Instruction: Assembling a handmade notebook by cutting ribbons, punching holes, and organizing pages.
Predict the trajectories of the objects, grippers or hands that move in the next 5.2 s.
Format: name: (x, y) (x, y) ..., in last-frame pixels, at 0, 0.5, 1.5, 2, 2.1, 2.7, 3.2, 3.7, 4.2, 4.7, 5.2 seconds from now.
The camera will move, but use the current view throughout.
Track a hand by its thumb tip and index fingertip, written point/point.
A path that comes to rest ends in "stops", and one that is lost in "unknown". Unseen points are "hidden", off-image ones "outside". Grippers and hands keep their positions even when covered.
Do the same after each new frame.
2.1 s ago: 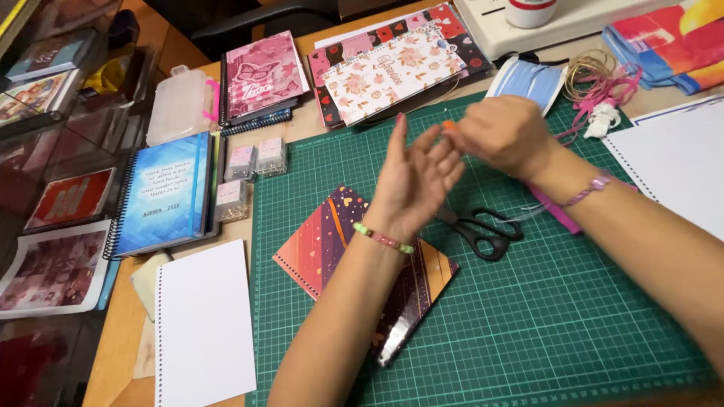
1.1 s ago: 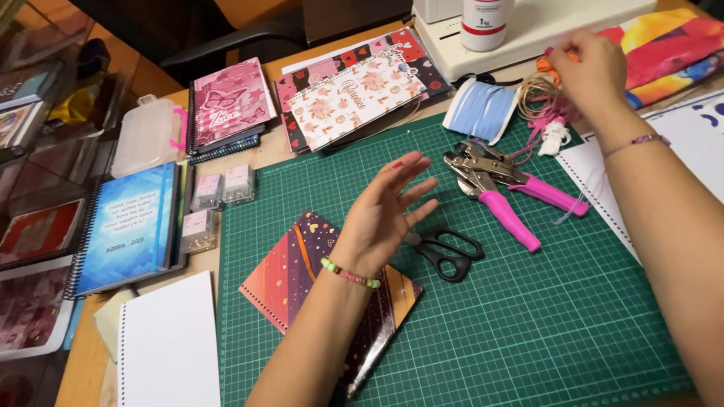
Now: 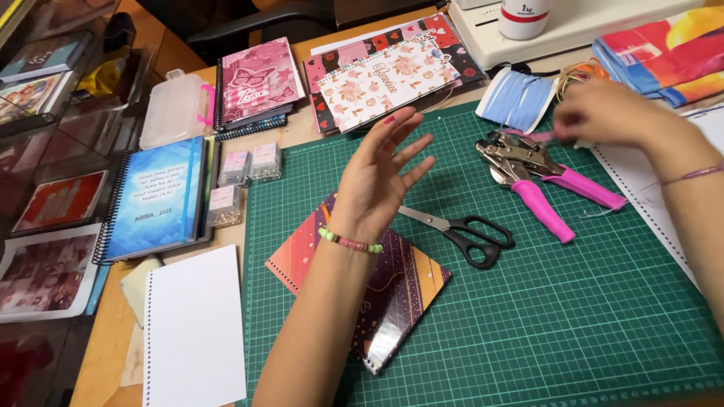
long pink ribbon: (554, 135) (381, 100) (376, 148) (366, 147) (372, 160) (364, 175) (335, 177) (349, 187) (334, 179) (332, 180) (341, 178)
short orange ribbon piece: (326, 213) (326, 213) (326, 213) (326, 213) (326, 213) (326, 213) (326, 213) (345, 258) (344, 178) (343, 182) (310, 151)
left hand: (392, 120)/(411, 111) (392, 130)/(372, 75) (271, 119)/(286, 125) (324, 149)/(312, 172) (326, 150)/(325, 171) (329, 154)/(326, 177) (334, 156)/(337, 153) (328, 202)/(326, 199) (335, 134)/(325, 123) (337, 132)/(332, 124) (252, 120)/(245, 114)
right hand: (561, 127)/(567, 133) (406, 46)/(401, 32) (463, 43)/outside (422, 122)/(428, 129) (394, 123)/(398, 125) (403, 130)/(409, 130) (351, 147)/(348, 148) (350, 153)/(346, 153) (342, 138)/(343, 127) (339, 136)/(337, 133) (359, 163)/(359, 170)

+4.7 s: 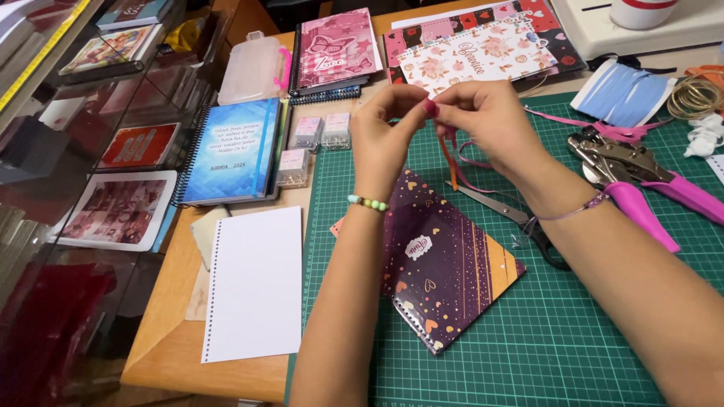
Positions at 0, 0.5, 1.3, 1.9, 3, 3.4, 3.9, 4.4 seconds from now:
long pink ribbon: (455, 145) (458, 146) (468, 117) (459, 151) (475, 145) (472, 147) (466, 148) (463, 152)
short orange ribbon piece: (447, 153) (416, 117) (400, 120) (444, 156) (437, 157) (442, 163) (410, 137) (395, 142)
left hand: (430, 104)/(426, 97) (346, 83)/(341, 76) (318, 123)/(321, 104) (443, 116)/(446, 130) (455, 119)/(448, 141) (459, 129)/(456, 141) (401, 84)/(405, 93) (384, 74)/(390, 84)
right hand: (428, 110)/(425, 107) (441, 142)/(439, 149) (464, 88)/(461, 86) (464, 100)/(454, 99) (465, 119)/(455, 97) (464, 124)/(454, 99) (560, 234)/(566, 226) (553, 249)/(560, 234)

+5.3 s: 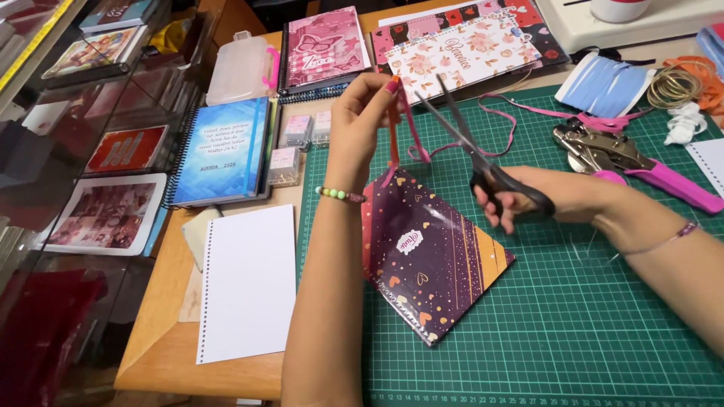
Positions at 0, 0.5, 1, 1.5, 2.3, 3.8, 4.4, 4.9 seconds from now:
long pink ribbon: (441, 147) (461, 143) (468, 145) (471, 147) (482, 150) (469, 148) (473, 148) (482, 147)
short orange ribbon piece: (394, 130) (429, 150) (438, 154) (430, 158) (428, 164) (359, 191) (353, 182) (353, 182)
black-handled scissors: (481, 164) (483, 164) (487, 162) (484, 163) (483, 167) (535, 173) (539, 185) (526, 203)
left hand: (393, 86)/(399, 91) (436, 109)/(434, 121) (446, 116)/(447, 126) (444, 120)/(444, 135) (442, 128)/(442, 141) (358, 81)/(363, 70) (436, 158)/(431, 141) (429, 143)/(427, 148)
right hand: (508, 209)/(481, 205) (492, 191)/(482, 203) (495, 186)/(485, 201) (496, 193)/(486, 202) (486, 201)/(493, 204) (567, 197)/(530, 155) (575, 210)/(544, 185) (537, 210)/(542, 191)

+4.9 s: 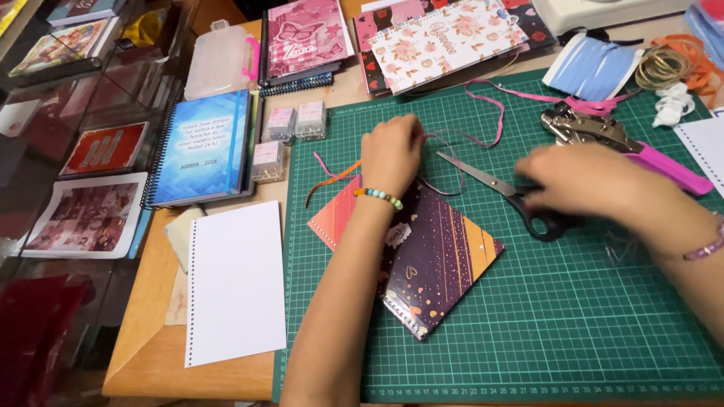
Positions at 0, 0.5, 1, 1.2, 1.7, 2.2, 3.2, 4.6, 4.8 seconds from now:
long pink ribbon: (469, 138) (423, 129) (400, 97) (415, 79) (455, 115) (408, 109) (456, 120) (528, 75) (493, 129)
left hand: (416, 135)/(414, 140) (391, 89)/(397, 85) (287, 86)/(287, 89) (243, 110)/(241, 107) (492, 150)/(486, 139) (405, 82)/(412, 111) (455, 99)/(464, 115) (493, 138)/(504, 153) (436, 82)/(455, 79)
right hand: (526, 200)/(531, 181) (454, 152)/(443, 94) (488, 109)/(485, 115) (597, 38)/(587, 41) (449, 85)/(430, 93) (432, 157)/(418, 97) (451, 94)/(436, 57) (534, 75)/(500, 45) (486, 132)/(444, 89)

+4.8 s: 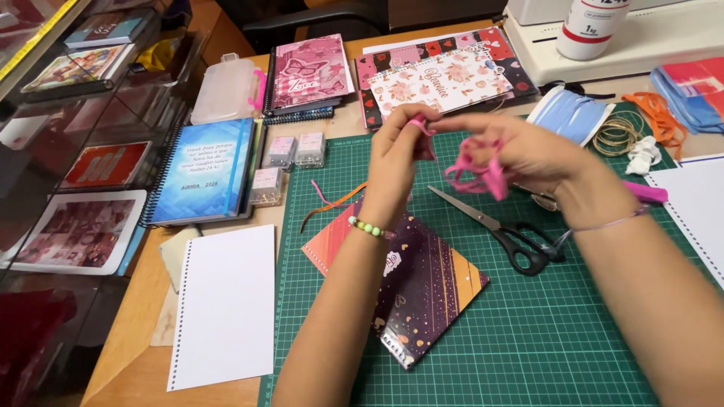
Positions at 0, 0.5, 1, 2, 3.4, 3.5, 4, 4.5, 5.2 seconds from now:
long pink ribbon: (475, 170) (481, 179) (670, 82) (630, 122) stops
purple and orange patterned notebook front cover: (395, 274) (395, 274) (395, 274) (396, 273) (349, 135) (415, 174) (441, 152) (473, 180) (470, 182)
left hand: (426, 123)/(443, 122) (432, 145)/(449, 109) (426, 135)/(431, 122) (340, 189)/(348, 183) (360, 188)/(367, 192) (355, 204)/(381, 180) (332, 197)/(331, 162) (375, 300)/(389, 224) (383, 337)/(390, 269)
right hand: (471, 170)/(434, 129) (472, 167)/(465, 182) (658, 62)/(655, 66) (406, 235)/(413, 212) (464, 116)/(443, 139) (477, 101)/(440, 133) (492, 144)/(478, 115) (502, 155)/(496, 120) (424, 232)/(417, 181)

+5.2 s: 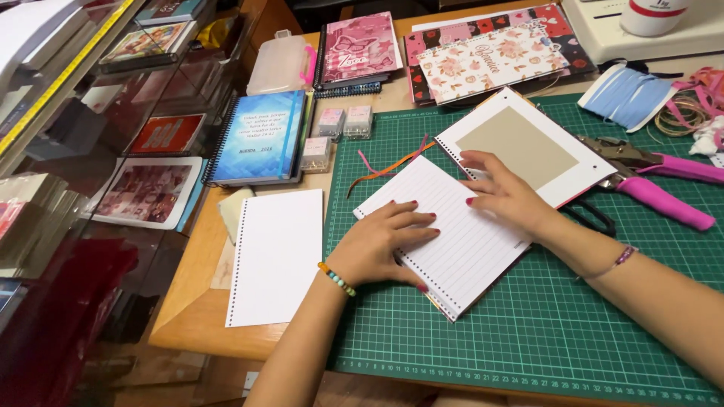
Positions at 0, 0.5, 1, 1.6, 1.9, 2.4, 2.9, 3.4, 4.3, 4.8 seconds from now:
stack of punched lined pages: (446, 235) (447, 216) (469, 227) (455, 228) (447, 233) (449, 159) (403, 150) (363, 82) (280, 139) (280, 139)
left hand: (426, 296)/(436, 234) (430, 264)/(434, 238) (418, 253)/(427, 233) (424, 267)/(431, 239) (428, 304)/(430, 239) (376, 202)/(392, 174) (358, 145)/(358, 140) (368, 166)/(381, 161) (393, 184)/(395, 181) (460, 209)/(460, 197)
right hand: (469, 204)/(465, 154) (483, 201)/(471, 177) (555, 225)/(543, 198) (536, 188)/(523, 189) (520, 218)/(513, 159) (523, 92)/(507, 66) (424, 152)/(422, 117) (395, 106)/(394, 74) (422, 132)/(412, 113) (551, 139)/(549, 111)

